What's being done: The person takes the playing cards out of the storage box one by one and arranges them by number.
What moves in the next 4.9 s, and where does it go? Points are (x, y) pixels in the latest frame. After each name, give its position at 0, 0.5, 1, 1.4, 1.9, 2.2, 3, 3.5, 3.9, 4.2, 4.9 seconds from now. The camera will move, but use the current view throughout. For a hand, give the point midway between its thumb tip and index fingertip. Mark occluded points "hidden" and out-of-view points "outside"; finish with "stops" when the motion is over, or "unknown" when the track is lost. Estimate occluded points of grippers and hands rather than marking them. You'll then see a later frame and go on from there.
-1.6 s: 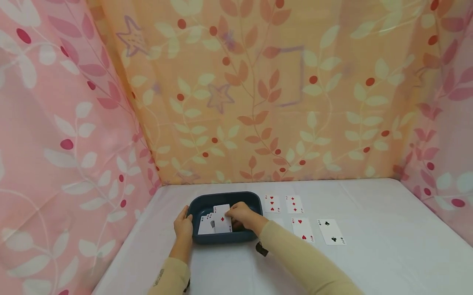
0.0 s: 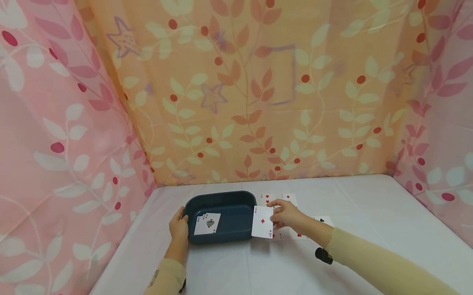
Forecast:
ace of diamonds card: (262, 221) (273, 229) (278, 242) (278, 250) (278, 258) stops
right hand: (268, 214) (277, 221) (282, 234) (280, 241) (281, 248) (282, 248) (269, 226) (243, 212) (227, 212) (221, 212) (211, 218)

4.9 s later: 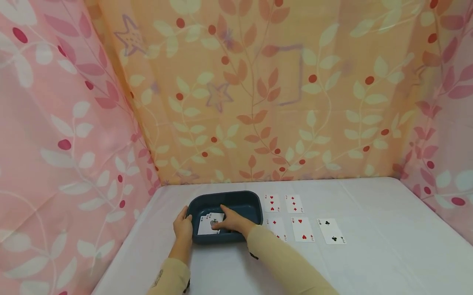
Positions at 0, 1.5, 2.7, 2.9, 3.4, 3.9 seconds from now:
ace of spades card: (214, 223) (211, 224) (235, 211) (241, 213) (255, 218) (273, 219)
right hand: (215, 218) (215, 224) (239, 203) (245, 204) (260, 208) (277, 209)

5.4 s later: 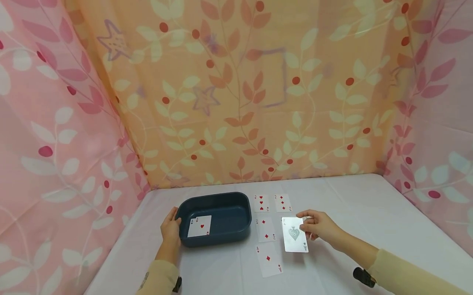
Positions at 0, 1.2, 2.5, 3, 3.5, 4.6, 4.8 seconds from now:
ace of spades card: (294, 234) (299, 256) (296, 258) stops
right hand: (297, 225) (303, 245) (305, 245) (279, 226) (258, 218) (226, 215) (220, 215)

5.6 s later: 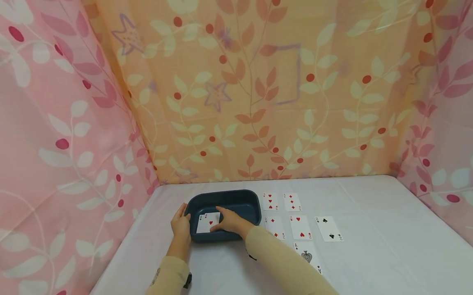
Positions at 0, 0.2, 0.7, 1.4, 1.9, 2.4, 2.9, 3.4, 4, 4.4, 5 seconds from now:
ace of hearts card: (211, 223) (211, 223) (211, 223) (212, 225) (208, 224) (212, 217) (228, 211) (240, 211) (252, 211) (259, 211) (274, 215)
right hand: (211, 219) (211, 220) (216, 225) (217, 222) (212, 221) (215, 208) (231, 201) (244, 200) (256, 200) (264, 202) (279, 205)

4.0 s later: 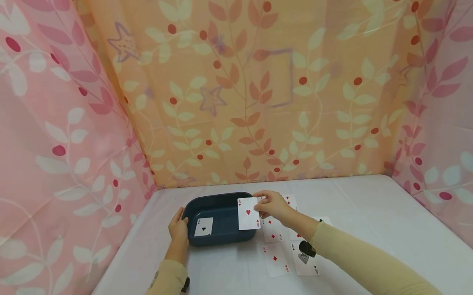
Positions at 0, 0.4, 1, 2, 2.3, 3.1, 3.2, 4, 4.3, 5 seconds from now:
ace of hearts card: (248, 213) (255, 213) (270, 216) (297, 223) (303, 227) (320, 240) (321, 240) (334, 250) (339, 255) (337, 262)
right hand: (253, 202) (260, 203) (275, 206) (301, 214) (309, 218) (325, 230) (326, 230) (339, 239) (342, 244) (332, 237)

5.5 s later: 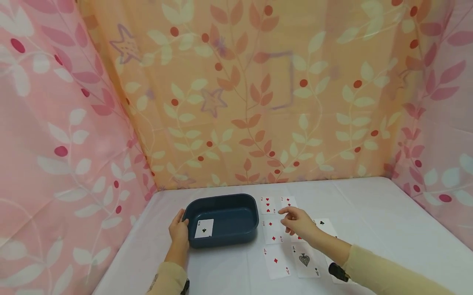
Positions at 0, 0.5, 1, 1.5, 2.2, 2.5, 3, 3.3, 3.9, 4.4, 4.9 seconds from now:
ace of clubs card: (204, 229) (204, 229) (204, 229) (204, 229) (204, 229) (203, 229) (205, 229) (203, 228) (217, 218) (237, 217) (252, 218)
right hand: (280, 220) (257, 215) (241, 215) (223, 219) (208, 226) (208, 230) (210, 230) (207, 227) (222, 210) (241, 207) (256, 207)

